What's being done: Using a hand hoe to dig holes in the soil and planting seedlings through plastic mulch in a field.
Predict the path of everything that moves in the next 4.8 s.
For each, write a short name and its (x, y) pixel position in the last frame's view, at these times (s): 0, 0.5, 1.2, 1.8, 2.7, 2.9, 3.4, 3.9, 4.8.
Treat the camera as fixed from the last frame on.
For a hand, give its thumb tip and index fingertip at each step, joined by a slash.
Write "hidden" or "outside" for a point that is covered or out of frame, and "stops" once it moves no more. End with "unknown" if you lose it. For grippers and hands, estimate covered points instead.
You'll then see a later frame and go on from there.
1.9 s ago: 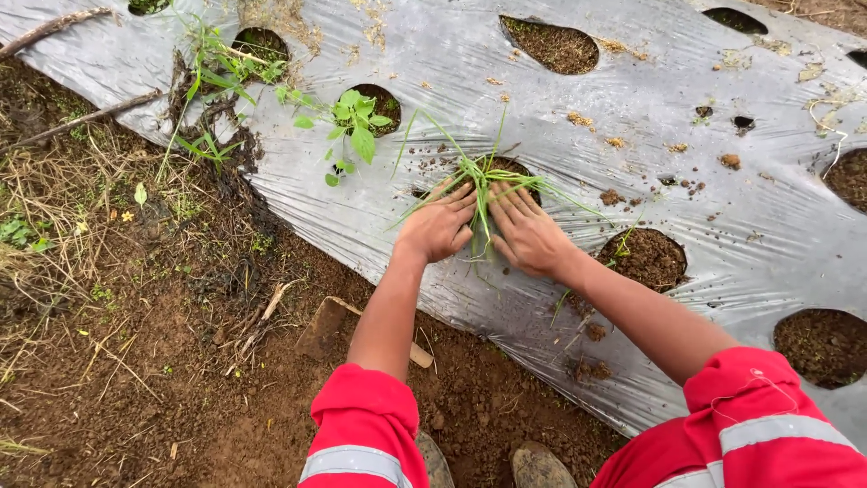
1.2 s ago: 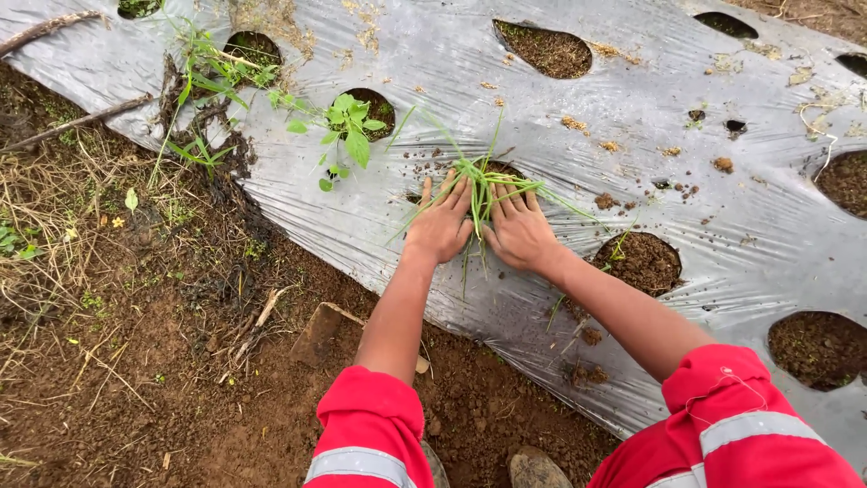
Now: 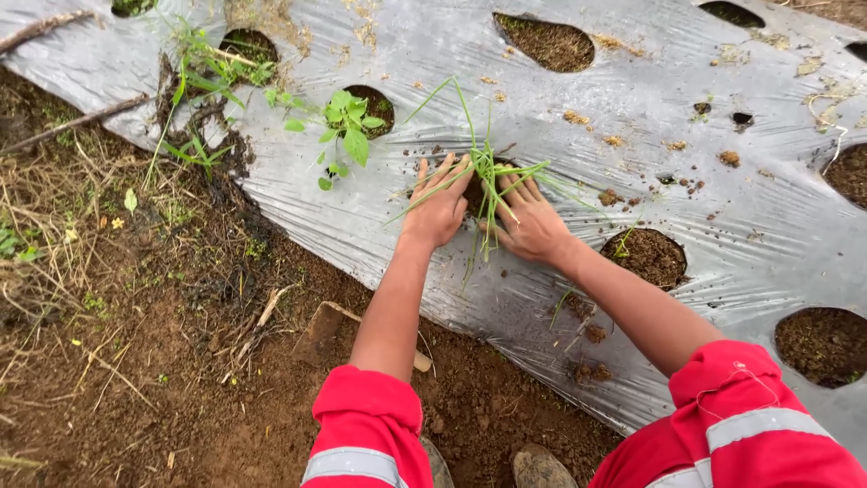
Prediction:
hand hoe with wooden handle: (341, 327) (341, 327) (341, 327) (341, 327) (341, 327) (341, 327) (341, 327) (313, 332) (325, 389)
left hand: (461, 195)/(475, 165) (472, 199)/(483, 167) (471, 227)/(477, 207) (481, 225)/(469, 206) (467, 210)/(463, 204) (460, 208)/(460, 198) (424, 279)/(429, 266) (350, 408)/(321, 407) (347, 467)/(323, 468)
right hand: (481, 229)/(483, 187) (479, 227)/(477, 185) (504, 234)/(516, 189) (495, 247)/(499, 216) (498, 218)/(507, 202) (487, 245)/(504, 248) (397, 331)/(396, 317) (353, 333)/(361, 323) (354, 358)/(378, 357)

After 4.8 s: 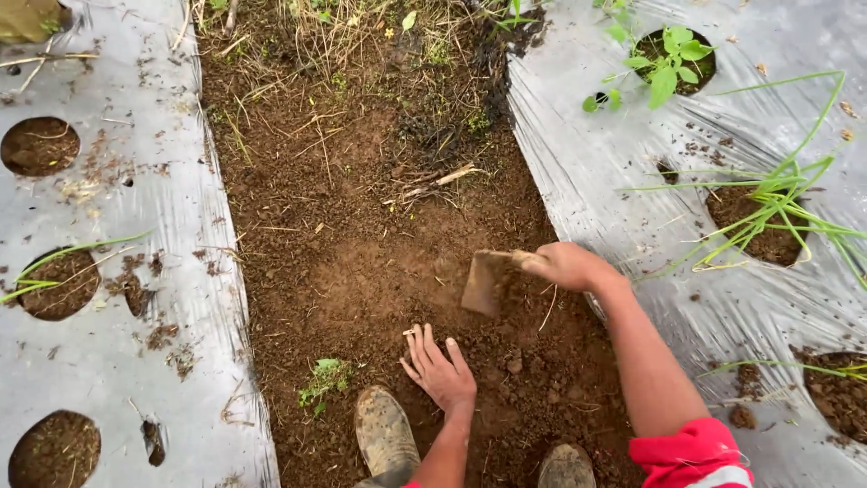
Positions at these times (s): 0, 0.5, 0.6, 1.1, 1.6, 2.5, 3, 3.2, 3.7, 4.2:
hand hoe with wooden handle: (499, 268) (404, 319) (419, 320) (516, 214) (539, 296) (519, 220) (528, 222) stops
left hand: (448, 340)/(426, 326) (518, 388)/(517, 376) (534, 393)/(532, 380) (470, 342)/(455, 321) (479, 286)/(469, 264) (503, 310)/(506, 292) (515, 324)/(521, 302) (508, 327)/(512, 301) (535, 289)/(541, 278) (782, 273)/(800, 262)
right hand: (524, 265)/(542, 280) (438, 320)/(452, 327) (455, 319)/(469, 324) (534, 239)/(553, 231) (536, 332)/(540, 350) (563, 247)/(572, 238) (523, 321)/(534, 298) (515, 325)/(517, 303) (595, 302)/(590, 280) (780, 314)/(772, 291)

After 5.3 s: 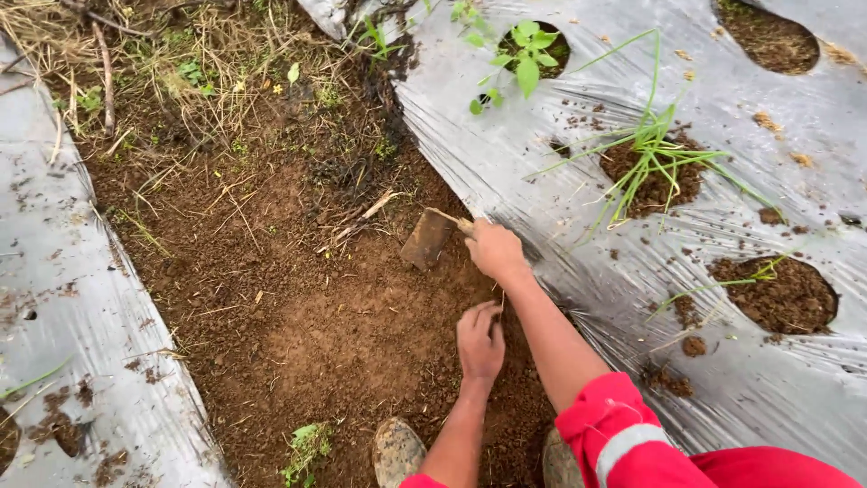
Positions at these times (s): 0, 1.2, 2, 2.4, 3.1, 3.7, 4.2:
hand hoe with wooden handle: (442, 230) (461, 244) (463, 230) (478, 262) (427, 243) (461, 233) (423, 260)
left hand: (493, 318)/(500, 308) (400, 277)/(390, 268) (414, 283)/(401, 268) (420, 281)/(409, 267) (389, 293)/(374, 278) (417, 301)/(408, 284) (412, 309)/(400, 293)
right hand: (464, 245)/(479, 239) (491, 259)/(507, 256) (472, 254)/(481, 268) (487, 296)/(490, 313) (433, 264)/(447, 274) (474, 263)/(478, 281) (438, 294)/(454, 305)

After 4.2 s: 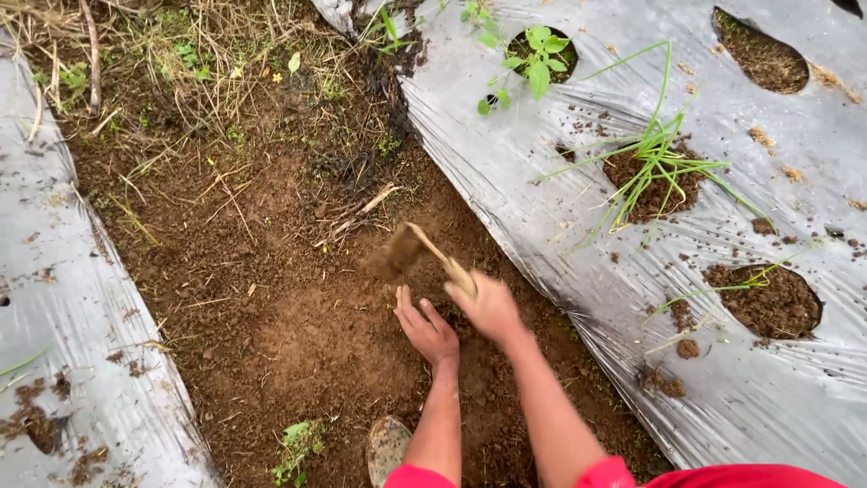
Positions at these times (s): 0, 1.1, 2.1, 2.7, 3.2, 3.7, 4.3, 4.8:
hand hoe with wooden handle: (425, 252) (419, 220) stops
left hand: (417, 299)/(404, 284) (456, 301)/(453, 277) (617, 208)/(622, 204) (613, 179)/(613, 151) (643, 161)/(649, 113) (649, 161)/(665, 101) (632, 171)/(631, 149) (644, 182)/(645, 144)
right hand: (444, 285)/(459, 297) (465, 300)/(464, 276) (645, 221)/(637, 207) (832, 121)/(823, 102) (742, 80)/(744, 82) (661, 114)/(669, 98) (693, 145)/(690, 133) (683, 184)/(685, 162)

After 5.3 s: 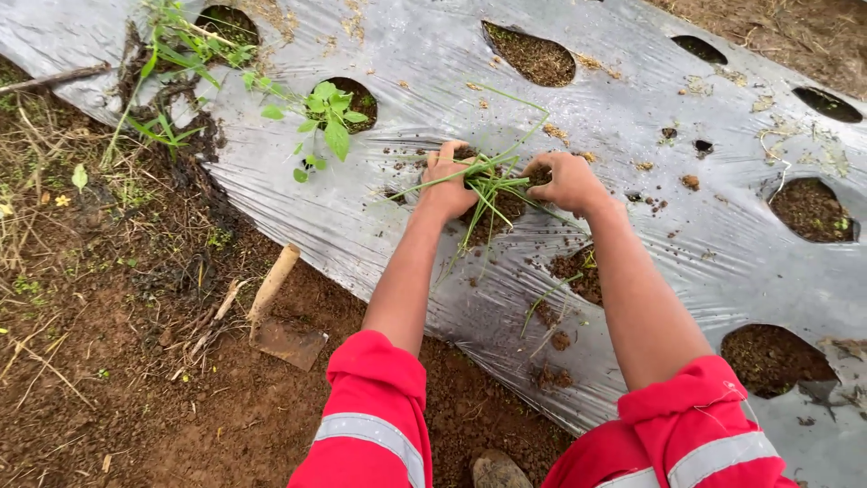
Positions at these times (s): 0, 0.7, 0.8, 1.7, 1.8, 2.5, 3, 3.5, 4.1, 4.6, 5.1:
green onion seedling: (488, 179) (474, 159) (468, 150) (472, 169) stops
left hand: (477, 189)/(482, 170) (473, 159)/(474, 148) (473, 157)/(469, 148) (492, 130)/(481, 85) (457, 126)/(452, 77) (436, 210)/(442, 171) (436, 190)/(441, 148) (434, 182)/(444, 148) (474, 209)/(450, 150) (472, 221)/(462, 171) (472, 233)/(457, 183)
right hand: (526, 193)/(523, 174) (479, 201)/(480, 180) (472, 201)/(473, 176) (469, 210)/(487, 201) (485, 210)/(498, 198) (497, 181)/(495, 157) (498, 171)/(484, 155) (495, 178)/(477, 141) (476, 192)/(461, 141) (479, 198)/(458, 163) (474, 206)/(478, 158)

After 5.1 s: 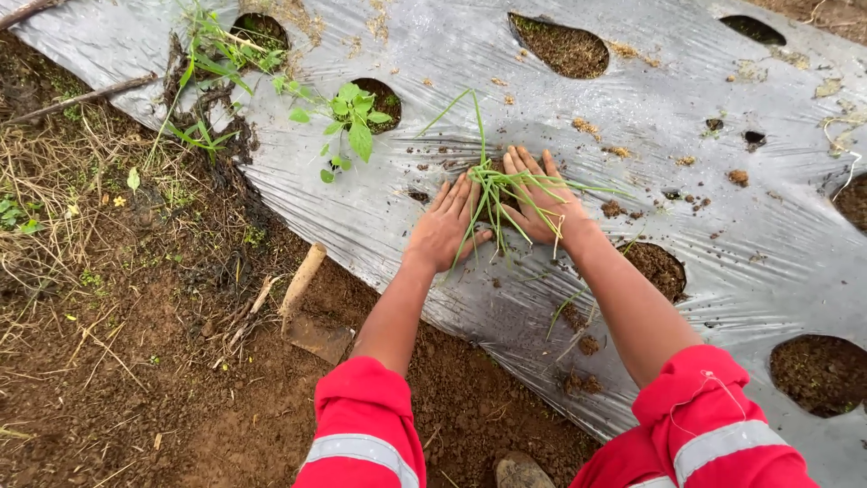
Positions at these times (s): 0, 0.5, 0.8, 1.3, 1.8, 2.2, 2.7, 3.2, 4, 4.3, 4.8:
hand hoe with wooden handle: (306, 304) (306, 304) (306, 304) (306, 304) (295, 322) (268, 273) (132, 352) stops
broad-leaved weed: (354, 117) (354, 117) (354, 117) (354, 117) (354, 117) (354, 117) (354, 117) (344, 100) (371, 12) (384, 26) (343, 90)
small round-leaved weed: (333, 165) (333, 165) (333, 165) (333, 165) (333, 165) (333, 165) (333, 165) (333, 165) (333, 165) (330, 166) (333, 140)
left hand: (494, 235)/(479, 184) (487, 244)/(488, 195) (501, 248)/(506, 199) (437, 223)/(449, 200) (305, 314)/(292, 309) (287, 234)/(279, 251) (145, 330)/(128, 330) (170, 260)/(160, 244) (308, 130)/(307, 136) (343, 137)/(321, 154) (327, 121)/(332, 110)
right hand: (497, 207)/(502, 158) (501, 210)/(501, 163) (504, 210)/(511, 162) (585, 140)/(579, 130) (407, 182)/(402, 166) (399, 203)/(410, 197) (380, 160)/(392, 155) (367, 116)/(379, 124) (370, 45)/(372, 46) (394, 71)/(395, 82) (380, 108)/(385, 103)

